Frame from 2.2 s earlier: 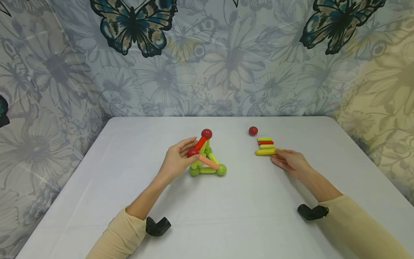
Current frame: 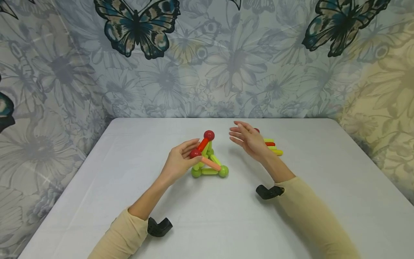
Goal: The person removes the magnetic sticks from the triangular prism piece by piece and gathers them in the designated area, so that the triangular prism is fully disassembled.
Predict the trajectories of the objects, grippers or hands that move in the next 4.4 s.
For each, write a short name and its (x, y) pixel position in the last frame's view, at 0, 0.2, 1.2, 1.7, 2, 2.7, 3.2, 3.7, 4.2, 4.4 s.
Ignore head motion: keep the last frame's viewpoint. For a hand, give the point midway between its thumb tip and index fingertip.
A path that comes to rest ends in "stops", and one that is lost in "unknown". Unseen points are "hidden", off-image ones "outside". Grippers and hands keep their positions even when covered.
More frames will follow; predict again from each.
red magnetic ball: (209, 135) (209, 135) (209, 135) (210, 135) (213, 131) (221, 129) (245, 125) (262, 126) (267, 130) (267, 130)
right hand: (242, 123) (233, 123) (214, 136) (213, 137) (216, 132) (226, 126) (252, 122) (269, 122) (274, 125) (273, 126)

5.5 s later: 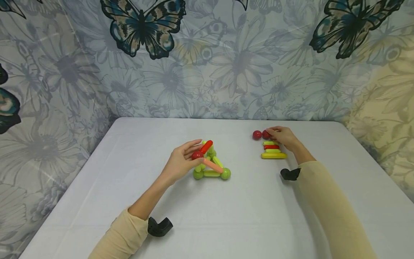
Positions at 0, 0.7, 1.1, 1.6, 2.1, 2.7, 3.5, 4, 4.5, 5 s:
short red magnetic stick: (206, 147) (206, 147) (206, 147) (206, 147) (206, 147) (207, 146) (225, 145) (252, 152) (270, 160) (277, 165)
right hand: (274, 129) (279, 121) (263, 122) (232, 141) (216, 146) (213, 144) (232, 142) (259, 148) (279, 156) (285, 161)

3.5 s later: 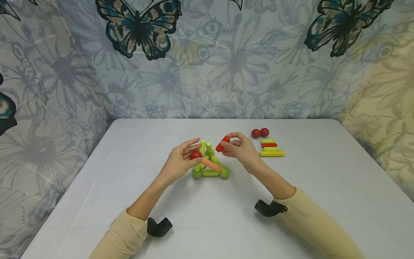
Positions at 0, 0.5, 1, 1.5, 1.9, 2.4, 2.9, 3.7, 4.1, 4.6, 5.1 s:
short red magnetic stick: (223, 144) (249, 150) (267, 158) (274, 163) (275, 160) stops
right hand: (230, 141) (256, 146) (276, 154) (283, 159) (284, 158) (288, 158) (288, 158) (286, 155) (263, 147) (240, 140) (223, 141)

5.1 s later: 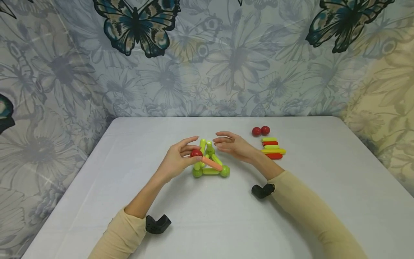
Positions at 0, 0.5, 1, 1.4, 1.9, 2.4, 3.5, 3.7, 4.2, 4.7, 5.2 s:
short green magnetic stick: (210, 146) (209, 146) (212, 141) (213, 141) (222, 137) (239, 142) (272, 163) (275, 164) (278, 162) stops
right hand: (223, 139) (214, 145) (217, 141) (218, 140) (227, 135) (245, 138) (282, 160) (285, 161) (289, 160) (288, 160) (291, 158)

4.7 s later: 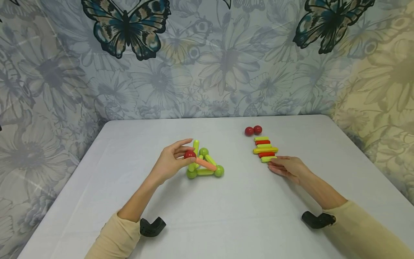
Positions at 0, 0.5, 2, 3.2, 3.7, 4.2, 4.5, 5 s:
long green magnetic stick: (196, 149) (196, 149) (194, 148) (197, 145) (214, 143) (238, 144) (251, 149) (265, 159)
right hand: (280, 158) (282, 156) (199, 147) (202, 141) (222, 135) (248, 137) (261, 141) (278, 153)

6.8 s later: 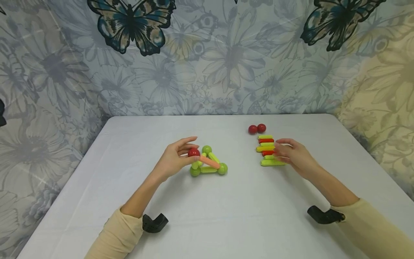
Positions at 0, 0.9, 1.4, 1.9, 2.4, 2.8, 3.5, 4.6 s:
red magnetic ball: (194, 154) (194, 154) (193, 156) (194, 156) (201, 142) (231, 129) (266, 124) (271, 128)
left hand: (204, 148) (202, 153) (202, 152) (202, 153) (202, 153) (201, 152) (201, 157) (202, 158)
right hand: (280, 143) (204, 153) (197, 160) (199, 159) (206, 145) (236, 124) (272, 120) (277, 124)

